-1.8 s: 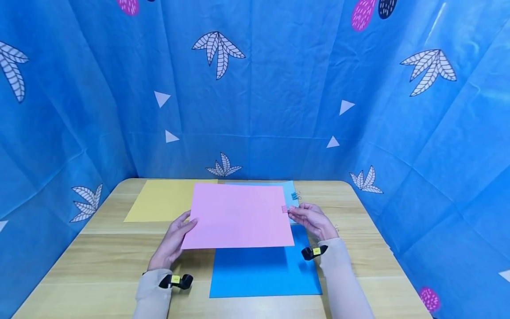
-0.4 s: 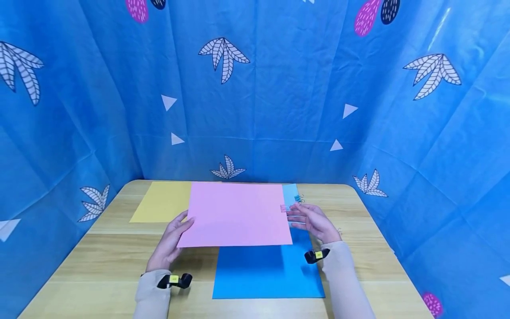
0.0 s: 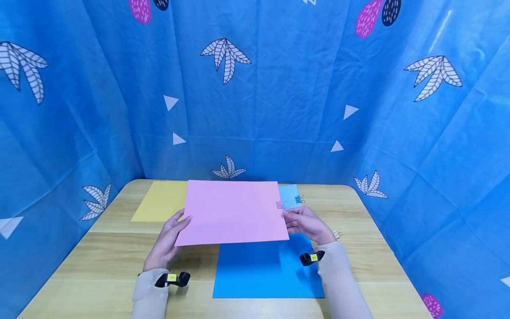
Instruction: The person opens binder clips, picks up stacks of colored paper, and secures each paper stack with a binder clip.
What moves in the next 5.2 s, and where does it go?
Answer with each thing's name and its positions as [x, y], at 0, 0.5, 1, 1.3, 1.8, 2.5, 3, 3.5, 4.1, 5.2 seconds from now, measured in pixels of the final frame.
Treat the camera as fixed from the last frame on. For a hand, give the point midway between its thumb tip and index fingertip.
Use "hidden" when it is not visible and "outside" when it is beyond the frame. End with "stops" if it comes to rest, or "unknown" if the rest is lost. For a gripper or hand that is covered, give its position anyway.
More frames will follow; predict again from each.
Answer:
pink paper stack: [232, 212] [228, 218] [202, 234] [190, 245] [170, 255] [159, 262] [159, 262] [159, 262] [164, 259] [164, 259]
pink binder clip: [280, 205] [275, 207] [253, 217] [242, 228] [224, 239] [214, 247] stops
left hand: [185, 212] [178, 216] [152, 234] [139, 242] [118, 249] [109, 254] [108, 253] [109, 252] [111, 247] [124, 244]
right hand: [277, 216] [271, 220] [249, 231] [237, 241] [216, 255] [205, 264] [203, 266] [205, 266] [211, 260] [212, 231]

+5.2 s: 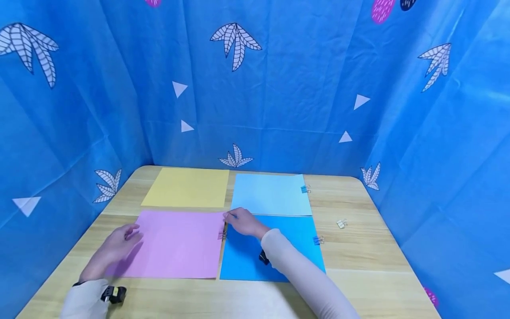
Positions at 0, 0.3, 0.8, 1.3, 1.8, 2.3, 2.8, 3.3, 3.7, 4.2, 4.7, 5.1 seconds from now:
yellow paper stack: [189, 187] [189, 187] [189, 187] [189, 187] [190, 188] [188, 190] [187, 189] [186, 188] [187, 190] [186, 182] [193, 178] [213, 182]
left hand: [135, 229] [137, 221] [140, 200] [143, 194] [147, 195] [141, 200] [151, 201] [149, 197] [140, 195] [142, 191] [150, 189] [165, 191]
right hand: [220, 219] [223, 212] [227, 196] [223, 194] [218, 194] [218, 194] [218, 195] [217, 196] [217, 196] [222, 196] [236, 193] [249, 190]

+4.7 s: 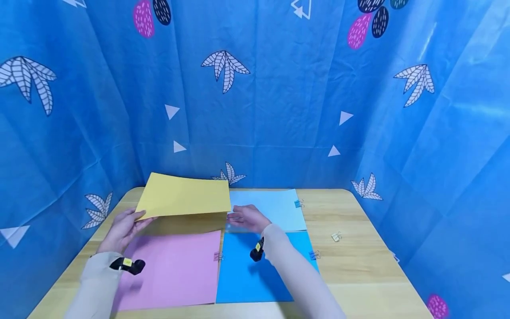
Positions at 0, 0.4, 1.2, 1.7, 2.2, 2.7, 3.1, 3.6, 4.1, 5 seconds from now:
yellow paper stack: [186, 196] [205, 199] [239, 210] [247, 217] [250, 224] [247, 223] stops
pale yellow binder clip: [336, 237] [336, 237] [336, 237] [336, 237] [336, 237] [336, 237] [336, 237] [335, 237] [334, 237] [324, 230]
left hand: [142, 209] [158, 210] [193, 220] [201, 225] [205, 227] [199, 228] stops
right hand: [229, 209] [242, 206] [276, 212] [287, 220] [289, 225] [296, 222] [325, 215] [334, 230] [333, 237] [324, 230]

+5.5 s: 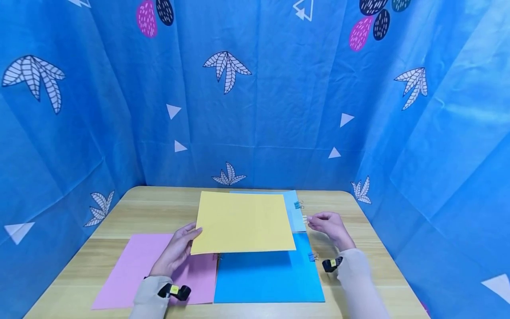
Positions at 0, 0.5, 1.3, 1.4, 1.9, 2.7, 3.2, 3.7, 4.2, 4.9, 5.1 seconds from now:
yellow paper stack: [243, 222] [243, 222] [244, 224] [244, 224] [245, 226] [246, 226] [246, 225] [244, 223] [242, 222] [238, 219] [234, 216]
pale yellow binder clip: [305, 219] [295, 219] [294, 218] [294, 218] [293, 219] [291, 220] [290, 219] [288, 218] [286, 216] [281, 210] [278, 207]
right hand: [307, 220] [297, 219] [299, 220] [299, 220] [296, 220] [293, 221] [294, 219] [294, 217] [286, 229] [277, 225] [272, 221]

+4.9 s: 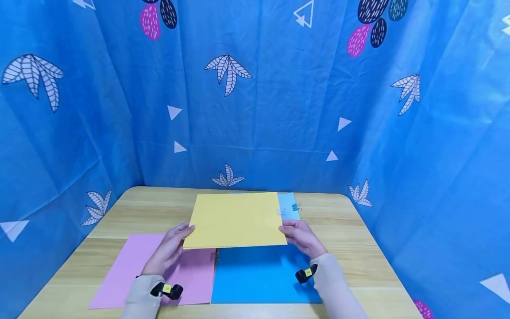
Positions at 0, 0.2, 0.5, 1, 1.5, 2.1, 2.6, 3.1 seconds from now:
yellow paper stack: [236, 220] [232, 217] [223, 213] [209, 208] [196, 207] [186, 213] [184, 216] [184, 216]
pale yellow binder clip: [279, 212] [276, 209] [266, 205] [253, 201] [238, 202] [228, 206] stops
left hand: [188, 226] [185, 227] [176, 225] [165, 221] [149, 220] [138, 223] stops
right hand: [275, 226] [270, 223] [260, 218] [248, 216] [234, 219] [225, 222] [220, 225] [218, 227]

